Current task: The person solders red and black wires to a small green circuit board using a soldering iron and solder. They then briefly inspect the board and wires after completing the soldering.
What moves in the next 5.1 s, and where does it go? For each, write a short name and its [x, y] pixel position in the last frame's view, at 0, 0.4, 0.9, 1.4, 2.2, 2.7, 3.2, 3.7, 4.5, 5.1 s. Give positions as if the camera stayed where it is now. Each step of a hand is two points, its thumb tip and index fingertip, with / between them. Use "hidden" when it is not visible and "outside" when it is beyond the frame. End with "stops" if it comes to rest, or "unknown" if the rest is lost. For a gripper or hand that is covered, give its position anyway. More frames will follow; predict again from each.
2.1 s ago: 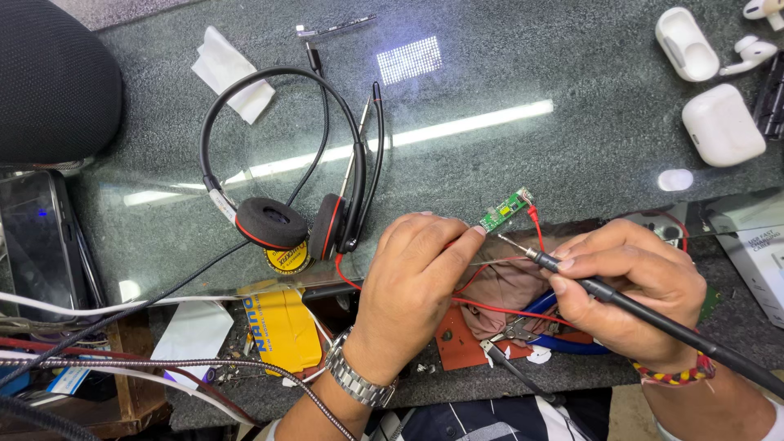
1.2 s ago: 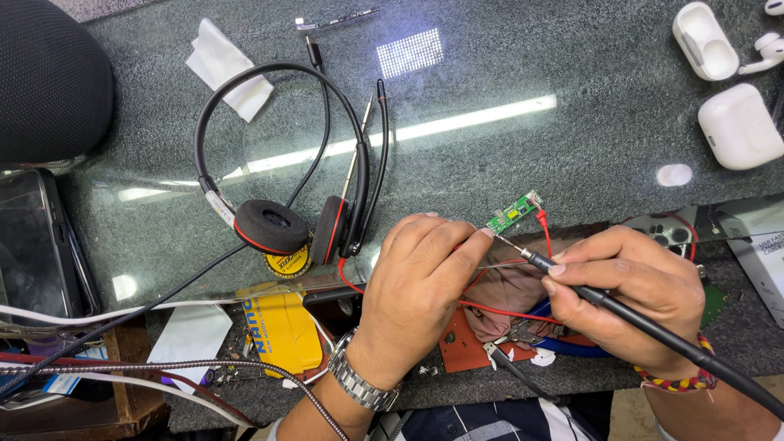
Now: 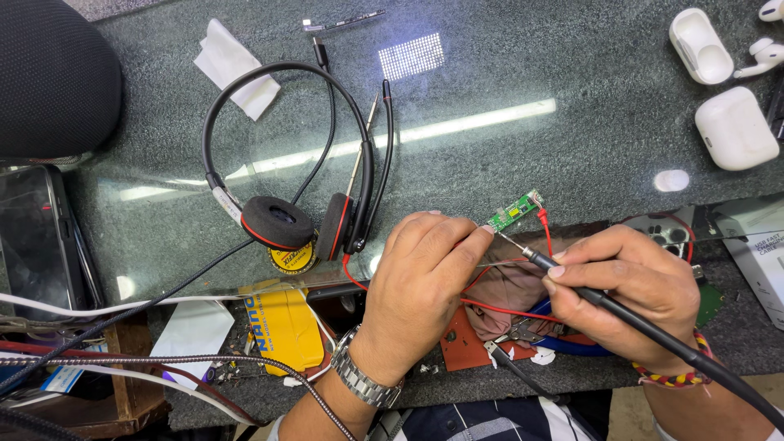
black soldering iron: [615, 309] [620, 299] [629, 286] [558, 273] [571, 278] [564, 276] [565, 273] [565, 273] [620, 284] [625, 277]
small green circuit board: [514, 212] [514, 212] [514, 214] [501, 221] [506, 213] [498, 217] [497, 217] [498, 218] [505, 214] [501, 212]
thin red headset cable: [464, 300] [460, 244] [460, 247] [479, 240] [478, 236] [472, 238] [463, 234] [467, 241] [459, 242] [457, 240]
left hand: [477, 266]/[488, 230] [477, 264]/[488, 232] [477, 264]/[493, 243] [474, 260]/[490, 248] [483, 246]/[477, 227] [479, 241]/[475, 225] [478, 238]/[467, 214] [478, 243]/[475, 225] [475, 239]/[472, 226] [474, 235]/[471, 221]
right hand: [551, 289]/[559, 270] [560, 276]/[578, 265] [558, 255]/[570, 241] [506, 246]/[517, 241] [510, 235]/[538, 240] [508, 231]/[532, 232] [510, 230]/[532, 234] [510, 230]/[533, 234] [542, 268]/[548, 248] [546, 252]/[561, 246]

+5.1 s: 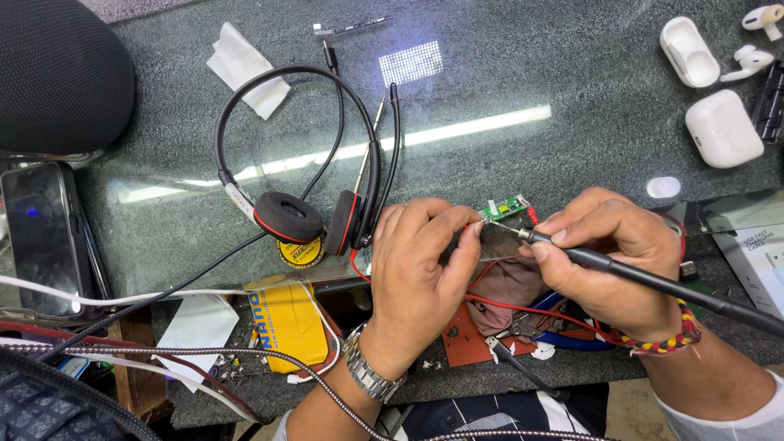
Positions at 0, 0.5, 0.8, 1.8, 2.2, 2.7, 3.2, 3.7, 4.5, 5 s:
black soldering iron: [622, 271] [620, 269] [621, 269] [618, 276] [616, 280] [615, 281] [608, 284] [560, 294] [555, 285] [553, 284]
left hand: [477, 231]/[474, 217] [480, 232]/[475, 220] [478, 233]/[474, 220] [480, 234]/[477, 221] [479, 234]/[477, 221] [480, 233]/[476, 218] [483, 237]/[479, 222] [488, 243]/[485, 230] [483, 240]/[482, 224] [481, 240]/[477, 232]
right hand: [546, 248]/[560, 242] [544, 246]/[560, 242] [545, 248]/[560, 242] [542, 255]/[559, 251] [538, 259]/[557, 253] [537, 259]/[556, 252] [537, 248]/[558, 240] [501, 241]/[515, 237] [504, 237]/[516, 230] [503, 239]/[514, 229]

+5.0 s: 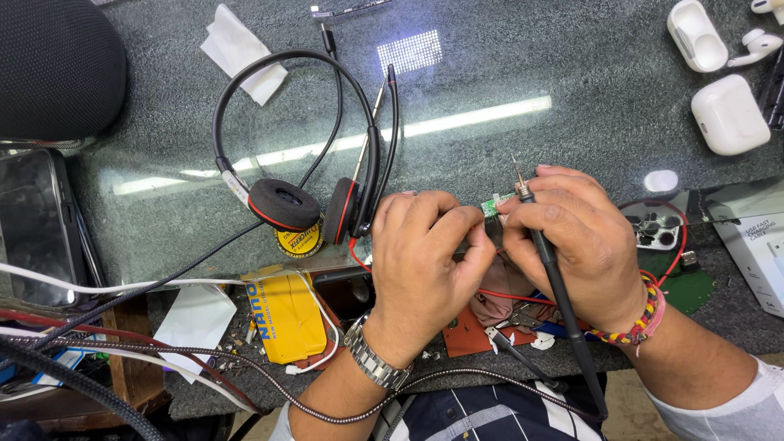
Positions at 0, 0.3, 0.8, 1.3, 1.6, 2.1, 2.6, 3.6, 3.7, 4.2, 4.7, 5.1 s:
black soldering iron: [554, 273] [553, 272] [552, 272] [556, 273] [569, 272] [550, 273] [547, 275] [547, 275] [547, 275] [549, 275] [550, 274] [569, 277]
left hand: [481, 229]/[477, 221] [483, 226]/[478, 216] [480, 224]/[475, 211] [478, 224]/[472, 209] [478, 228]/[472, 210] [473, 232]/[466, 220] [470, 228]/[462, 215] [471, 230]/[464, 210] [472, 229]/[465, 209] [473, 228]/[467, 205] stops

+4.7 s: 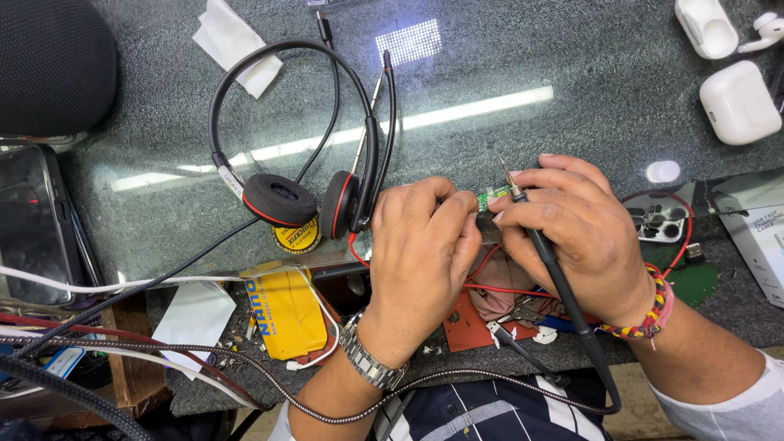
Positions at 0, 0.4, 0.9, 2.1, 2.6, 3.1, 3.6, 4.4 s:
black soldering iron: [554, 268] [573, 271] [618, 274] [614, 261] stops
right hand: [501, 226]/[507, 213] [507, 222]/[519, 209] [532, 239]/[536, 224] [522, 236]/[545, 228] stops

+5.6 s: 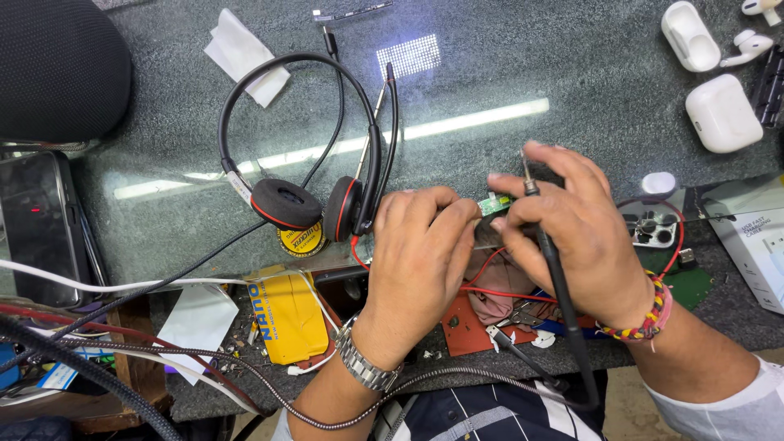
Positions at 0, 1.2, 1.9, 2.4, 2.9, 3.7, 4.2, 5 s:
black soldering iron: [555, 268] [573, 274] [562, 275] [552, 276] [549, 282] [557, 279] [558, 279] [544, 282]
small green circuit board: [497, 205] [507, 223] [492, 226] stops
thin red headset cable: [466, 227] [446, 238] [456, 243] [461, 246] [463, 245] [459, 239] stops
left hand: [473, 231]/[473, 208] [472, 239]/[465, 191] [487, 246]/[475, 198] [489, 250]/[481, 204] [491, 249]/[481, 206] [477, 241]/[470, 229] stops
right hand: [502, 227]/[519, 215] [503, 235]/[546, 242] [501, 230]/[531, 227] [495, 235]/[513, 231] [492, 238]/[510, 238] [494, 227]/[530, 228] [491, 232]/[528, 230] [484, 237]/[520, 245]

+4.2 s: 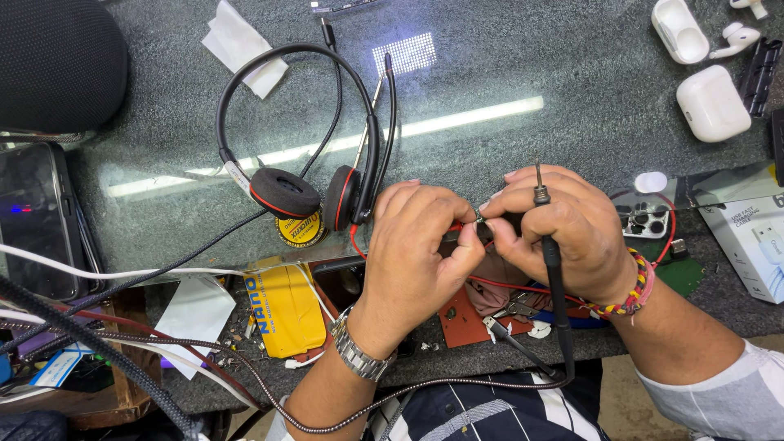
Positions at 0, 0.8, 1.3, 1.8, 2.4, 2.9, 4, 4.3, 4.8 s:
black soldering iron: [554, 267] [540, 270] [536, 282] [534, 287] [538, 276] [538, 271] [536, 262] [536, 262] [615, 266]
small green circuit board: [483, 213] [484, 213] [499, 215] [495, 218] [493, 208] [482, 217] [486, 211] [485, 212] [490, 206]
thin red headset cable: [456, 228] [454, 229] [447, 242] [442, 239] [447, 242] [445, 239] [436, 227] [439, 225] [441, 222]
left hand: [473, 230]/[464, 220] [473, 234]/[465, 219] [471, 241]/[461, 232] [465, 238]/[461, 229] [470, 244]/[460, 234] [470, 243]/[459, 235] [455, 216]/[436, 208] [458, 215]/[445, 211] [455, 213]/[446, 209]
right hand: [488, 222]/[524, 219] [481, 228]/[517, 233] [482, 239]/[518, 263] [481, 245]/[513, 267] [477, 235]/[516, 244] [477, 233]/[515, 239] [481, 227]/[509, 222] [481, 230]/[507, 221] [563, 240]/[536, 218]

